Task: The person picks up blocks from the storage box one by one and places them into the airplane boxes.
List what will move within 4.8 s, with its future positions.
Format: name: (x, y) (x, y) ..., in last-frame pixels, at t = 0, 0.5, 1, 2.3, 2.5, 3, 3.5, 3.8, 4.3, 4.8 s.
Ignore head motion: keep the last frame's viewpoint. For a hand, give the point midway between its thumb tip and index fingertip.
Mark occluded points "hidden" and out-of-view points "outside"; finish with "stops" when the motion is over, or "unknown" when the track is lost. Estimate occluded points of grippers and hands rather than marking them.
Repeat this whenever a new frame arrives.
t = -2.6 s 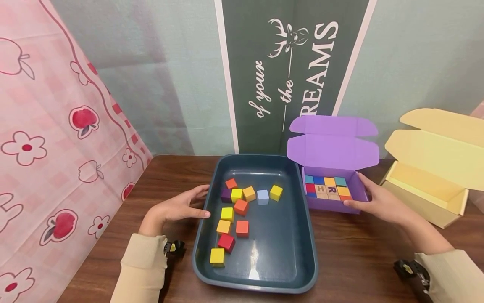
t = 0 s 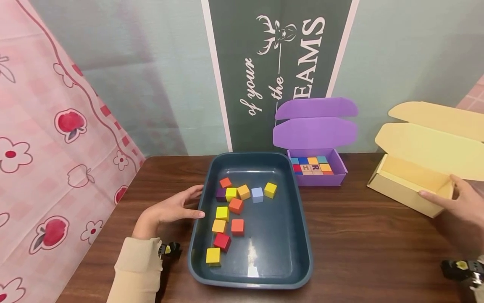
pale yellow cardboard box: (426, 162) (422, 161) (416, 168) (369, 178) (358, 177) (337, 176) (332, 176) (332, 172) stops
right hand: (438, 186) (437, 184) (441, 190) (399, 198) (389, 198) (367, 196) (366, 193) (356, 178) (298, 183) (274, 192)

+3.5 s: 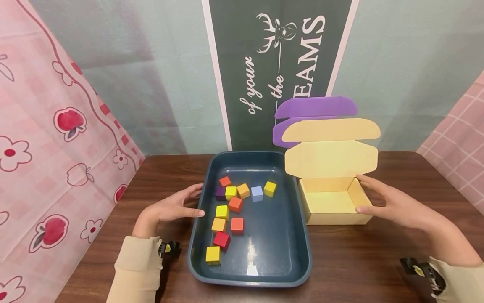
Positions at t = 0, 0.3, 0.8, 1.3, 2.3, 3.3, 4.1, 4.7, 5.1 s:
yellow cube block: (270, 189) (270, 189) (270, 189) (269, 190) (269, 196) (320, 196) (313, 206) stops
right hand: (365, 192) (356, 177) (298, 182) (274, 191) (275, 198) (328, 202) (319, 213) (306, 191) (272, 190)

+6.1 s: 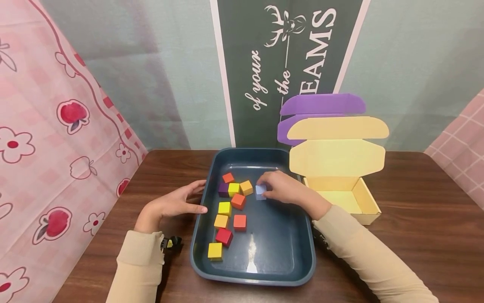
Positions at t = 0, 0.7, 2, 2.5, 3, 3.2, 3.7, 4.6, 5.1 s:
light blue cube block: (261, 192) (272, 192) (317, 195) (315, 200) stops
right hand: (265, 192) (277, 192) (323, 197) (322, 205) (308, 191) (286, 199) (252, 222) (244, 235) (252, 231)

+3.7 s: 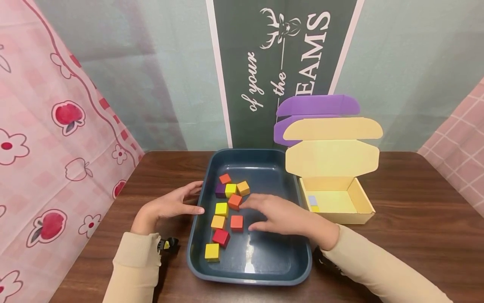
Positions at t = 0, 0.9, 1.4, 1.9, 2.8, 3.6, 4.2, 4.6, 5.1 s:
red-orange cube block: (237, 223) (238, 230) (244, 226) (273, 196) (313, 184) (309, 190) stops
right hand: (249, 222) (241, 236) (248, 231) (281, 200) (322, 188) (314, 192) (313, 188) (286, 172) (246, 170)

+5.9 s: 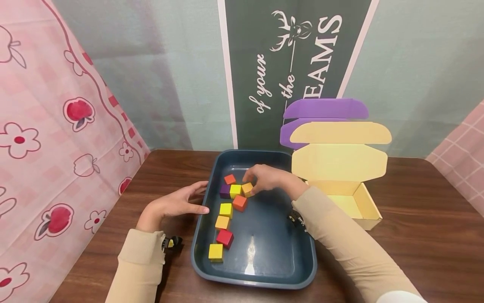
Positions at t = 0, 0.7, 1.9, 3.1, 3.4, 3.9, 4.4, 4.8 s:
light orange cube block: (248, 189) (247, 190) (300, 179) (331, 213) stops
right hand: (252, 190) (252, 192) (310, 181) (337, 218) (334, 211) (303, 197) (258, 188) (241, 195)

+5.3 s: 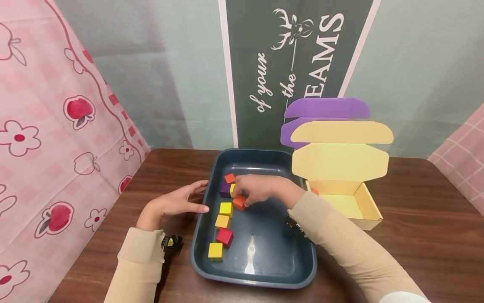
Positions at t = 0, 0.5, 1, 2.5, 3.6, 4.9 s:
red-orange cube block: (240, 202) (243, 205) (248, 190) (330, 196) (329, 205) (329, 205)
right hand: (243, 206) (246, 206) (254, 193) (337, 198) (328, 197) (239, 183)

